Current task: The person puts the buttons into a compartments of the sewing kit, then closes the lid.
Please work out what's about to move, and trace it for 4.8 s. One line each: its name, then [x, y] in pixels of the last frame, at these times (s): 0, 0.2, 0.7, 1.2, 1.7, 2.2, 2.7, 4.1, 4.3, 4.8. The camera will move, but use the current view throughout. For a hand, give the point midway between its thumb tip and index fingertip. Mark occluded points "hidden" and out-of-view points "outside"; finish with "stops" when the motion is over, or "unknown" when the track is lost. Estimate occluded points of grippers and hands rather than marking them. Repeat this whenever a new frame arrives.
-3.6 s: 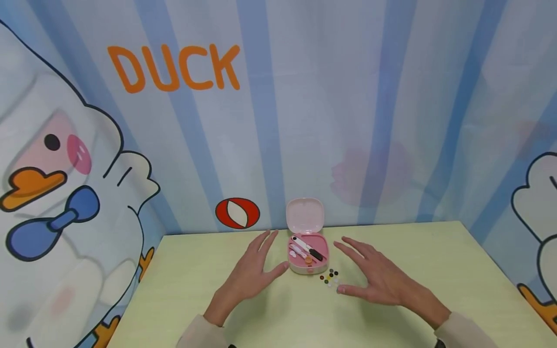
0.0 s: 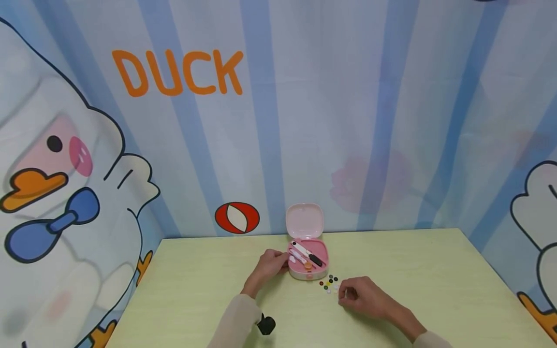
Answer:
right hand: [334, 290] [334, 289] [332, 275] [324, 259] [320, 249] [319, 246] [318, 247] [331, 268] stops

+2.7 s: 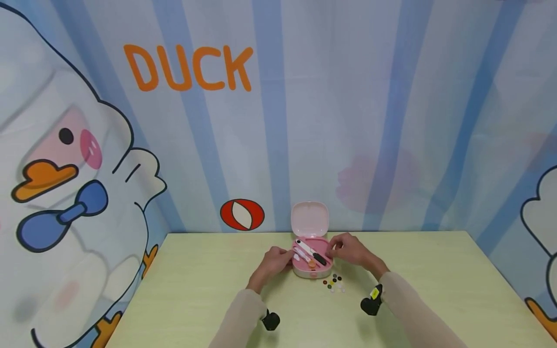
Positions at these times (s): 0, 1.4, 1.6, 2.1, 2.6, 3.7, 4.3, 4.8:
black button: [339, 278] [339, 278] [339, 278] [340, 277] [340, 277] [343, 256] [332, 249] [326, 249]
right hand: [323, 246] [335, 268] [333, 269] [334, 269] [335, 269] [338, 249] [326, 243] [320, 242]

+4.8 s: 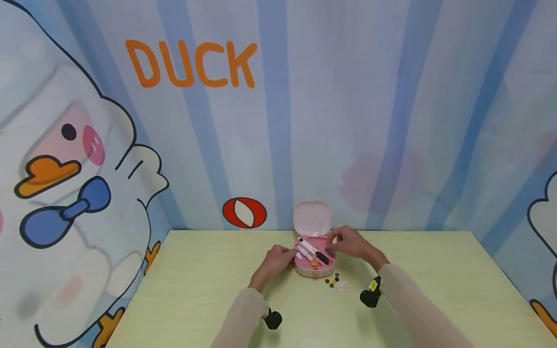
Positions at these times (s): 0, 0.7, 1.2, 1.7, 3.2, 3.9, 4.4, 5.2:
white button: [342, 283] [342, 283] [342, 283] [342, 283] [345, 281] [342, 269] [336, 258] [328, 250]
right hand: [322, 241] [328, 243] [337, 261] [337, 270] [340, 271] [337, 260] [330, 251] [324, 244]

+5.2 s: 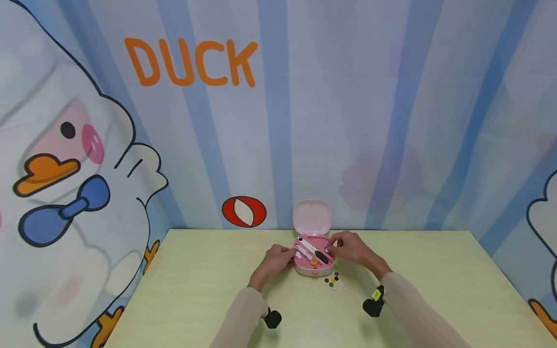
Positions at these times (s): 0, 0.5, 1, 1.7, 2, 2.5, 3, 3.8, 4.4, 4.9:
pale white button: [345, 288] [345, 288] [345, 288] [345, 288] [345, 288] [343, 289] [344, 289] [347, 285] [343, 265] [335, 252]
right hand: [323, 243] [321, 240] [329, 248] [337, 273] [337, 277] [338, 279] [339, 279] [341, 274] [338, 257] [329, 245]

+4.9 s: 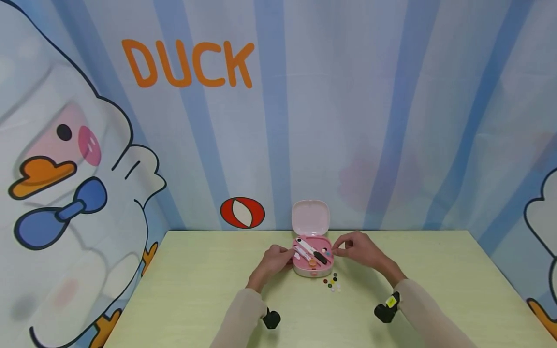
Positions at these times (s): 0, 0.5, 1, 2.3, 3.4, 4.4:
pale white button: [333, 252] [326, 246] hidden [323, 244] stops
white button: [339, 286] [339, 286] [339, 286] [339, 286] [338, 285] [337, 255]
right hand: [328, 246] [320, 240] [316, 239] [332, 260] [333, 276] [332, 248]

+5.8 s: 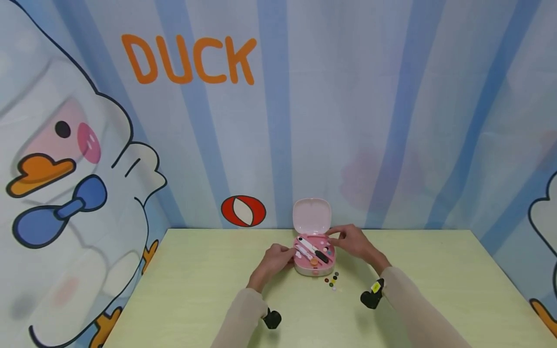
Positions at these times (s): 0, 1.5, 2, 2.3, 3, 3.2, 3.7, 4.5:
dark green button: [337, 274] [337, 274] [337, 274] [339, 275] [343, 272] [343, 266] [339, 249] [327, 245]
right hand: [323, 233] [332, 267] [332, 268] [333, 269] [338, 263] [338, 259] [334, 244] [321, 238]

